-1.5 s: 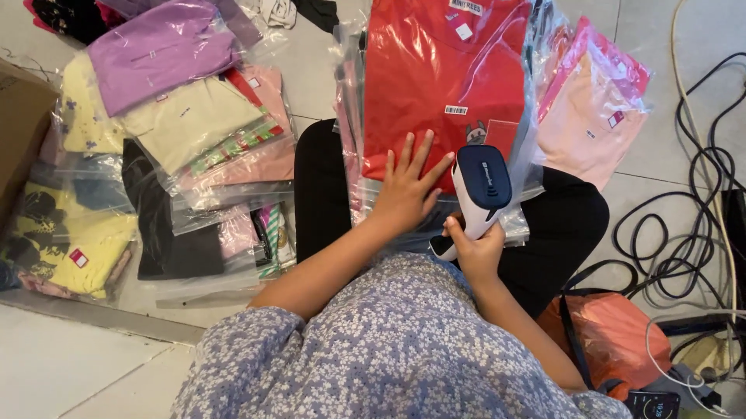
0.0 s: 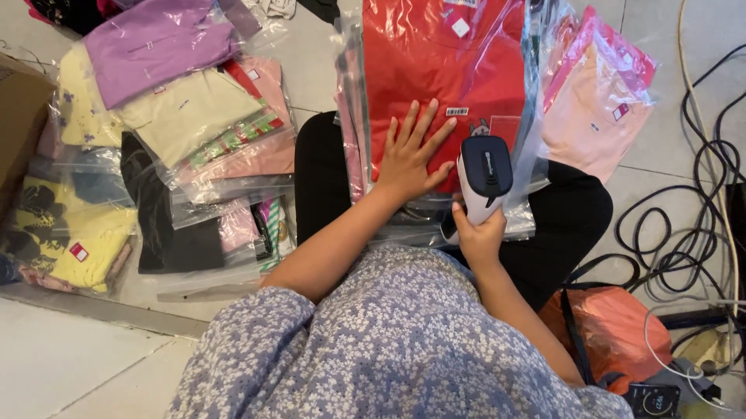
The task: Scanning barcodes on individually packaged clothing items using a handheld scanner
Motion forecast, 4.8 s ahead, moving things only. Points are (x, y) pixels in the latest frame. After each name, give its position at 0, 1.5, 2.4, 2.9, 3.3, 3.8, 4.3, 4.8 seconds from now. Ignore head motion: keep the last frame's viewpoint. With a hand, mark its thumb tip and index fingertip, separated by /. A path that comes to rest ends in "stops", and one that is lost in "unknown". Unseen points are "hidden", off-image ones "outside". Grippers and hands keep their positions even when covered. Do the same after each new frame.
handheld barcode scanner: (484, 177) (473, 173) (475, 173) (474, 173) (473, 174) (455, 184) (455, 186) (468, 178)
bagged cream top: (190, 115) (190, 115) (190, 115) (190, 115) (190, 115) (190, 115) (188, 115) (193, 70)
left hand: (455, 162)/(456, 122) (448, 167)/(450, 130) (447, 167)/(449, 131) (445, 168)/(447, 133) (445, 171)/(448, 130) (288, 117)/(273, 90) (240, 129)/(223, 112) (172, 73)/(182, 86)
right hand: (452, 206)/(470, 188) (450, 201)/(460, 194) (449, 202)/(462, 191) (451, 203)/(461, 191) (449, 203)/(460, 192) (438, 220)/(444, 203) (437, 219)/(442, 200) (446, 213)/(453, 193)

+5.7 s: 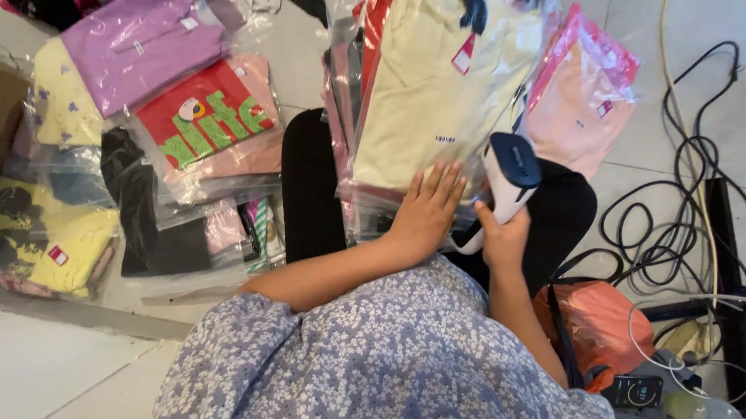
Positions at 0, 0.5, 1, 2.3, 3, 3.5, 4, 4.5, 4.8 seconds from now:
handheld barcode scanner: (508, 175) (495, 165) (453, 193) (447, 192) stops
bagged cream top: (443, 93) (426, 91) (429, 110) stops
left hand: (453, 208)/(465, 177) (438, 191)/(419, 142) (430, 188)/(407, 155) (430, 189)/(418, 156) stops
right hand: (475, 207)/(494, 191) (467, 200)/(484, 178) (441, 217)/(446, 202) (435, 218)/(440, 201) stops

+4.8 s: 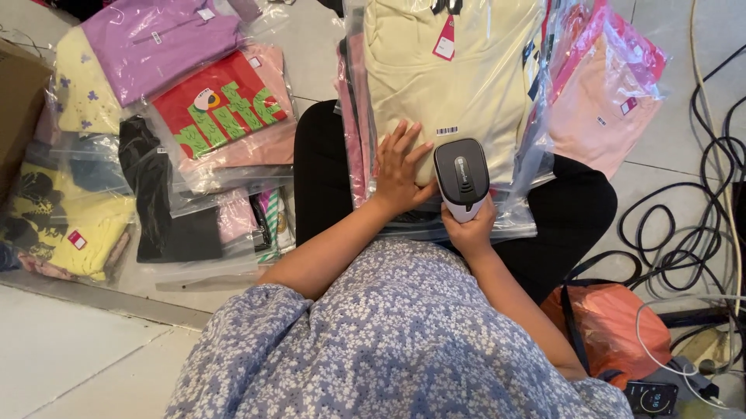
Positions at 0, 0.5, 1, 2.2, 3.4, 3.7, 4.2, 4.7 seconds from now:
handheld barcode scanner: (463, 178) (469, 174) (462, 179) (553, 144) (502, 161) (496, 125) (504, 116) (481, 122)
bagged cream top: (452, 90) (452, 90) (452, 90) (450, 85) (396, 132) (397, 127) (399, 125) (380, 141)
stack of bagged clothes with red T-shirt: (354, 116) (354, 116) (354, 116) (440, 204) (490, 81) (480, 69) (481, 61) (454, 61)
left hand: (444, 176)/(434, 142) (441, 175)/(440, 141) (439, 180)/(434, 146) (387, 129)/(358, 115) (357, 182)/(349, 169) (361, 172)/(351, 164) (345, 130)/(343, 132) (318, 154)/(332, 153)
right hand: (448, 204)/(458, 183) (455, 203)/(463, 182) (451, 205)/(458, 186) (517, 185)/(540, 164) (467, 203)/(490, 170) (471, 167)/(512, 126) (479, 154)/(496, 124) (460, 172)/(474, 131)

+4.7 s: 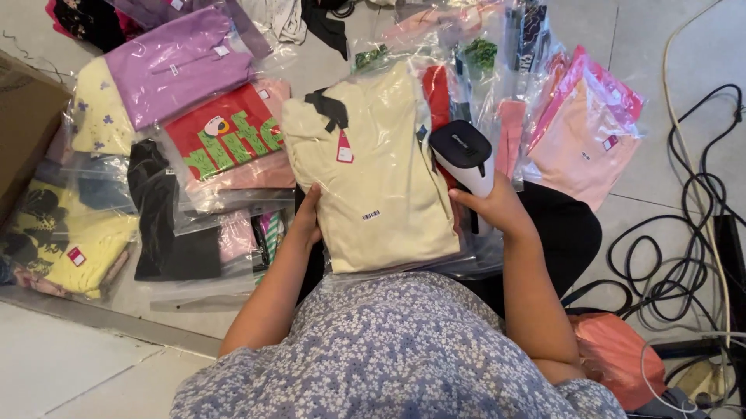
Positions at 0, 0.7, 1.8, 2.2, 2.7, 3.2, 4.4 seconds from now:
handheld barcode scanner: (464, 155) (435, 143) (403, 205) (453, 193) (592, 162) (665, 124) (587, 100)
bagged cream top: (373, 170) (358, 175) (337, 196) (367, 183) (452, 134) (574, 85) (606, 78)
stack of bagged clothes with red T-shirt: (439, 102) (406, 108) (385, 136) (432, 128) (563, 117) (545, 206) (552, 174)
left hand: (316, 182)/(329, 183) (303, 193)/(327, 190) (299, 184)/(330, 177) (311, 175)/(341, 171) (364, 139)/(366, 129) (536, 100)/(512, 78) (495, 112)/(495, 80)
right hand: (447, 199)/(458, 162) (421, 180)/(452, 142) (401, 255)/(416, 210) (432, 244)/(449, 198) (533, 208)/(569, 170) (624, 148)/(656, 134) (564, 135)/(605, 100)

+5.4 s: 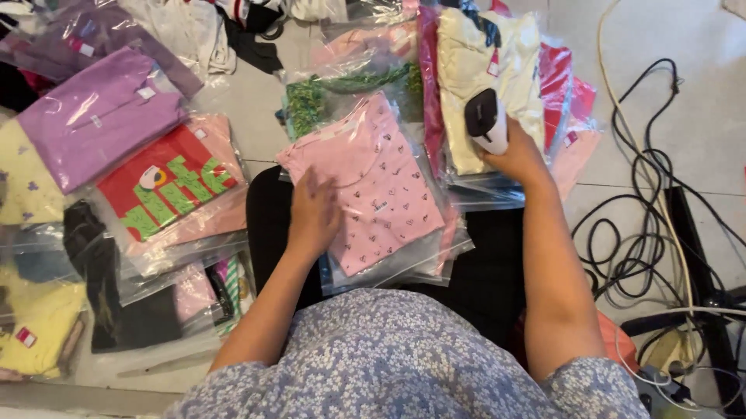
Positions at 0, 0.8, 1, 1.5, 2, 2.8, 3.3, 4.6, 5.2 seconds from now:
handheld barcode scanner: (486, 121) (433, 194) (401, 211) (387, 216) (401, 205) (399, 202) (400, 200) (414, 202) (460, 206)
bagged cream top: (490, 88) (474, 97) stops
bagged pink heart-print top: (371, 186) (340, 198) (338, 198) (343, 199) (347, 196) (340, 195) (337, 188) (319, 267) (319, 267)
bagged red shirt with green letters and parrot: (166, 184) (166, 184) (166, 184) (166, 184) (166, 184) (166, 184) (166, 184) (144, 168) (326, 133)
left hand: (337, 207)/(332, 180) (331, 206)/(306, 183) (333, 203)/(305, 175) (338, 216)/(328, 195) (373, 258)/(373, 255) (370, 279)/(364, 287) (358, 270)/(368, 271) (157, 177)/(159, 174) (378, 206)/(374, 174)
right hand: (476, 156)/(499, 113) (418, 231)/(438, 203) (392, 242)/(425, 190) (378, 247)/(401, 206) (400, 242)/(411, 217) (398, 238)/(409, 213) (399, 237)/(409, 211) (404, 234)/(414, 216) (447, 219)/(449, 202)

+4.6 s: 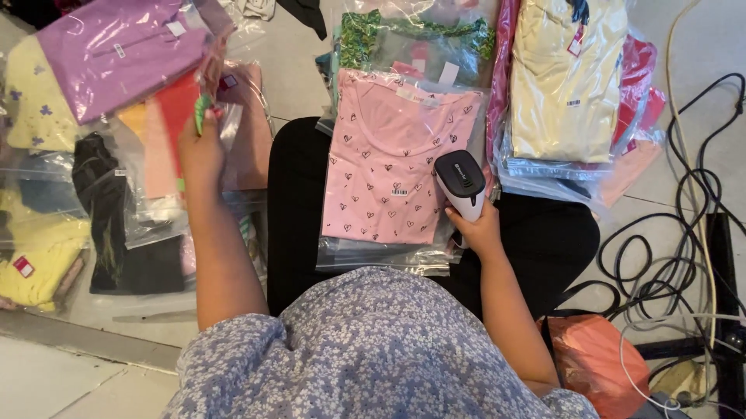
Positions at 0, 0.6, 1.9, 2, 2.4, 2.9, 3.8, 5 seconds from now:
handheld barcode scanner: (462, 183) (514, 193) (475, 188) (474, 187) (491, 186) (453, 150) (420, 180) (418, 184)
bagged red shirt with green letters and parrot: (200, 105) (395, 96) (402, 116) (402, 115) (403, 121) stops
left hand: (214, 114)/(214, 113) (436, 178)/(437, 145) (345, 145)/(338, 139) (347, 143)/(340, 135) (343, 142)/(338, 141) (355, 155)/(347, 156) (345, 138)/(344, 151) (344, 140)/(346, 154)
right hand: (446, 214)/(459, 197) (498, 203)/(502, 187) (459, 209)/(463, 187) (459, 208)/(462, 187) (461, 212)/(474, 192) (421, 184)/(438, 164) (410, 210)/(421, 201) (405, 213)/(419, 202)

